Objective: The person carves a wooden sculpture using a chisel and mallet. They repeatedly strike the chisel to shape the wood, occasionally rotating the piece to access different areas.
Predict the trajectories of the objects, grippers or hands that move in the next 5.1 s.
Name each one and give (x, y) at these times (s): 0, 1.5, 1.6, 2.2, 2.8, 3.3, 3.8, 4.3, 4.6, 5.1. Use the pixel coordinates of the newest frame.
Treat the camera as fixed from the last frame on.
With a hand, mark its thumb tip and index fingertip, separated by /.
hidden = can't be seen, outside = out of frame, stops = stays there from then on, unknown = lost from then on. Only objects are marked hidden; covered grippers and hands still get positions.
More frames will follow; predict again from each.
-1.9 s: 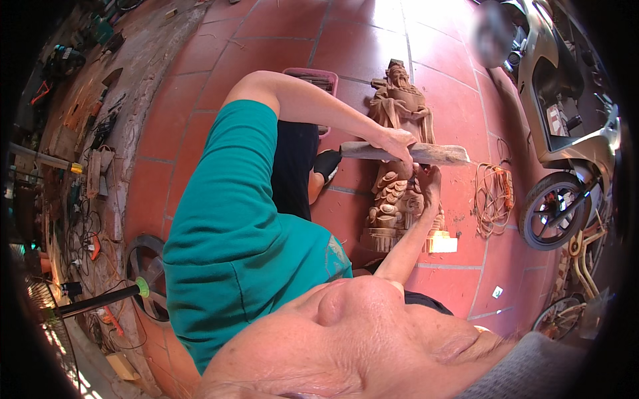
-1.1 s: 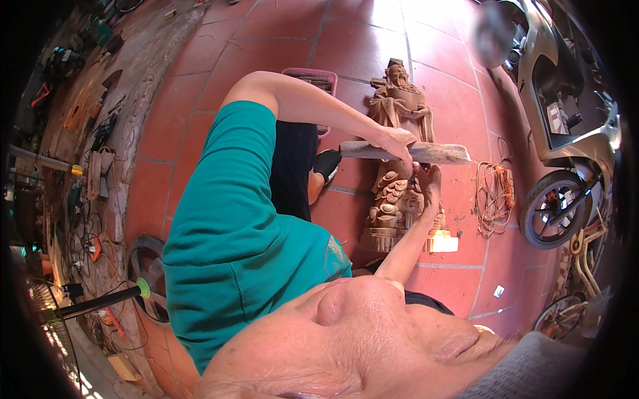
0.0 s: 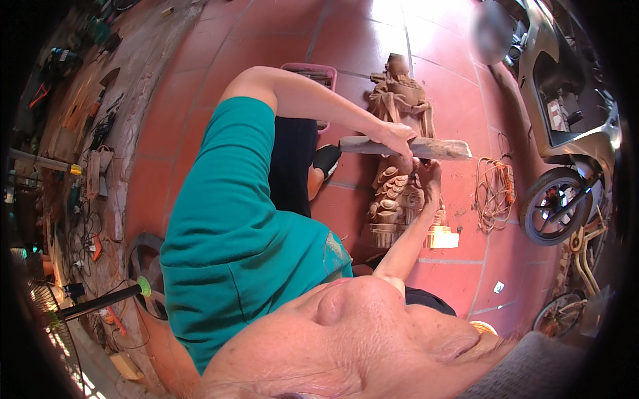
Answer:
long wooden mallet: (404, 147) (405, 142) (405, 140) (406, 129) (403, 130) (403, 126) (404, 123) (407, 124) (397, 135) (402, 139)
black-handled chisel: (424, 163) (421, 160) (421, 159) (434, 155) (419, 154) (417, 154) (415, 153) (416, 150) (418, 152) (424, 155)
left hand: (409, 166)/(412, 154) (409, 156)/(411, 134) (409, 155)/(412, 133) (410, 146)/(413, 130) (410, 148)/(410, 133) (408, 144)/(411, 131) (412, 141)/(411, 127) (413, 140)/(409, 127) (403, 152)/(397, 137) (410, 157)/(403, 139)
right hand: (414, 158)/(416, 163) (413, 160)/(420, 151) (413, 159)/(420, 152) (423, 154)/(429, 151) (411, 153)/(419, 147) (407, 153)/(418, 143) (405, 152)/(415, 141) (407, 152)/(414, 143) (409, 152)/(417, 141) (414, 153)/(424, 141)

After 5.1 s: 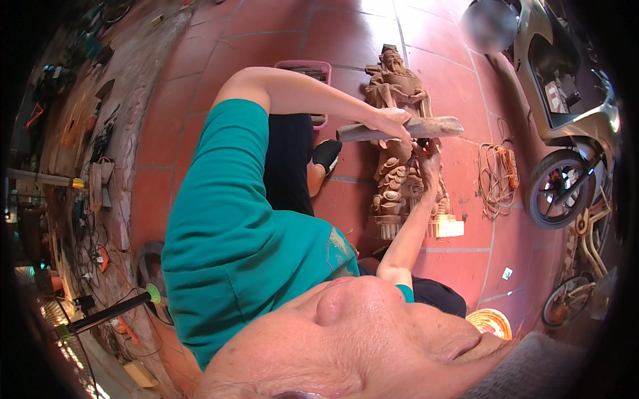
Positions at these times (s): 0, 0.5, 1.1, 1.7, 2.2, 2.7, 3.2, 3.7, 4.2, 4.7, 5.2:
long wooden mallet: (399, 130) (391, 126) (389, 127) (388, 126) (400, 114) (403, 112) (397, 118) (399, 124) (399, 128) (392, 114) (369, 112)
black-handled chisel: (422, 144) (412, 142) (409, 139) (412, 138) (425, 140) (419, 137) (432, 142) (429, 142) (426, 144) (428, 147) (432, 145)
left hand: (409, 147)/(400, 130) (400, 143)/(393, 128) (400, 140)/(394, 123) (401, 140)/(391, 127) (412, 130)/(401, 115) (411, 131)/(402, 116) (411, 134)/(402, 123) (411, 141)/(405, 128) (410, 147)/(406, 134) (415, 132)/(415, 128) (413, 121)/(411, 105)
right hand: (413, 143)/(422, 130) (404, 142)/(412, 130) (400, 141)/(407, 131) (405, 140)/(412, 132) (415, 142)/(422, 136) (410, 142)/(417, 133) (422, 142)/(429, 137) (419, 144)/(426, 139) (418, 143)/(423, 139) (423, 145)/(424, 141) (424, 146)/(429, 139)

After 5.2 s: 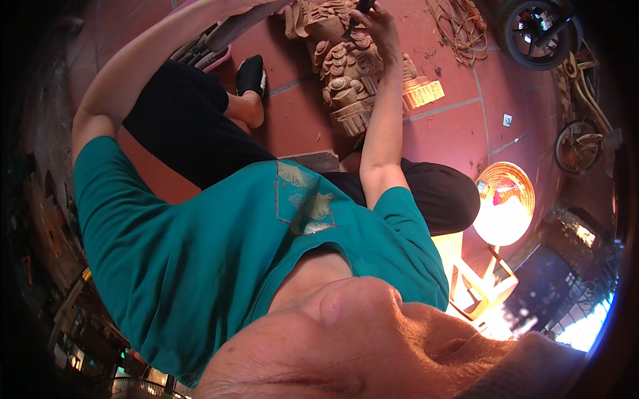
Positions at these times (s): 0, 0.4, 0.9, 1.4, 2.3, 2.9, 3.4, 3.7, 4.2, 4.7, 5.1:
long wooden mallet: (255, 15) (253, 17) (265, 15) (288, 12) (267, 11) (272, 52) (270, 60) (275, 61) (279, 61) (277, 56) (283, 58)
black-handled chisel: (361, 10) (353, 11) (349, 12) (345, 10) outside (330, 11) (307, 26) (308, 29) (309, 31) (315, 20) (318, 22)
left hand: outside outside (321, 6)/(312, 2) (313, 8)/(307, 3) outside (291, 40)/(284, 39) (287, 54)/(279, 51) (290, 56)/(281, 54) (295, 58)/(287, 56) (295, 52)/(285, 51) (300, 59)/(291, 54)
right hand: (352, 14)/(354, 5) (343, 16)/(349, 2) (340, 17)/(344, 7) (333, 15)/(339, 7) outside (321, 21)/(317, 0) (308, 38)/(301, 20) (308, 40)/(298, 21) (306, 42)/(296, 21) (312, 34)/(306, 10) (312, 32)/(306, 12)

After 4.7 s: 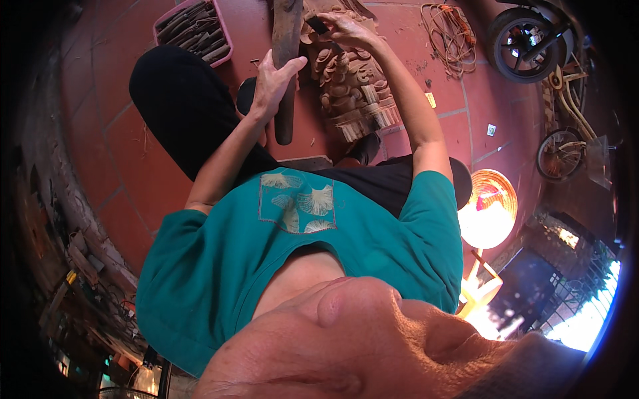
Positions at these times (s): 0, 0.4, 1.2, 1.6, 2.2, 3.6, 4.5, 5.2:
long wooden mallet: (286, 60) (290, 63) (295, 60) (295, 60) (294, 58) (304, 64) (316, 64) (311, 65)
black-handled chisel: (321, 28) (323, 29) (336, 21) (337, 24) (333, 27) (359, 40) (352, 48) (367, 37)
left hand: (304, 58)/(293, 55) (307, 64)/(297, 59) (315, 63)/(304, 61) (315, 65)/(305, 61) (314, 60)/(302, 54) (324, 68)/(312, 61) (335, 78)/(319, 56) (330, 77)/(314, 60)
right hand: (317, 41)/(312, 17) (316, 39)/(312, 19) (331, 29)/(331, 7) (334, 32)/(333, 10) (327, 34)/(327, 13) (357, 48)/(350, 41) (347, 54)/(341, 43) (363, 47)/(357, 38)

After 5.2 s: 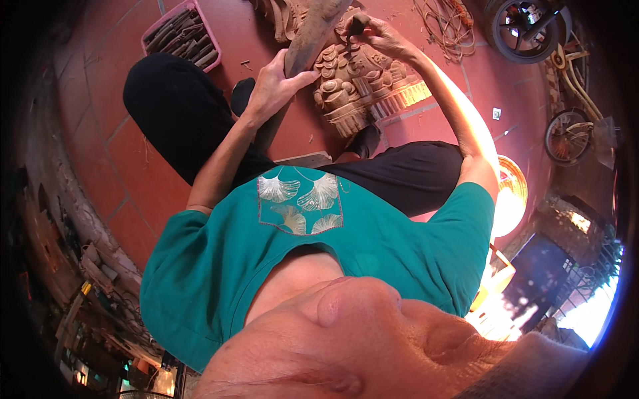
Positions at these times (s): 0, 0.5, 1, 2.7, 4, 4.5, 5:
long wooden mallet: (297, 63) (307, 61) (304, 67) (293, 72) (305, 68) (309, 72) (308, 74)
black-handled chisel: (354, 28) (351, 37) (358, 37) (392, 31) (363, 20) (366, 29) (361, 39)
left hand: (316, 73)/(300, 57) (321, 78)/(307, 58) (322, 84)/(303, 64) (313, 75)/(306, 74) (321, 62)/(318, 56) (328, 69)/(322, 68) (326, 70)/(321, 70)
right hand: (351, 39)/(344, 29) (345, 46)/(335, 33) (346, 44)/(342, 32) (383, 38)/(392, 37) (362, 31)/(355, 22) (360, 38)/(357, 29) (356, 49)/(352, 33)

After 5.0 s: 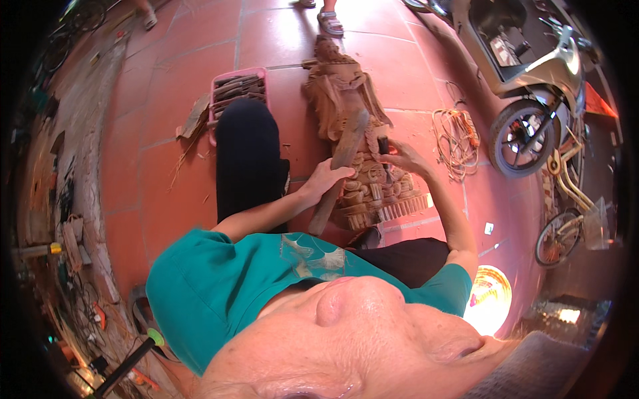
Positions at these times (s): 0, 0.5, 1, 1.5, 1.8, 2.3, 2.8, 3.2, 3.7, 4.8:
black-handled chisel: (384, 151) (384, 153) (383, 155) (381, 156) (380, 156) (380, 158) (378, 154) (378, 154) (378, 154) (408, 117)
right hand: (378, 158)/(378, 145) (379, 164)/(376, 148) (378, 166)/(376, 150) (377, 168)/(373, 148) (376, 168)/(373, 150) (376, 170)/(373, 150) (373, 166)/(369, 143) (372, 166)/(373, 150) (374, 167)/(372, 150) (401, 120)/(400, 110)

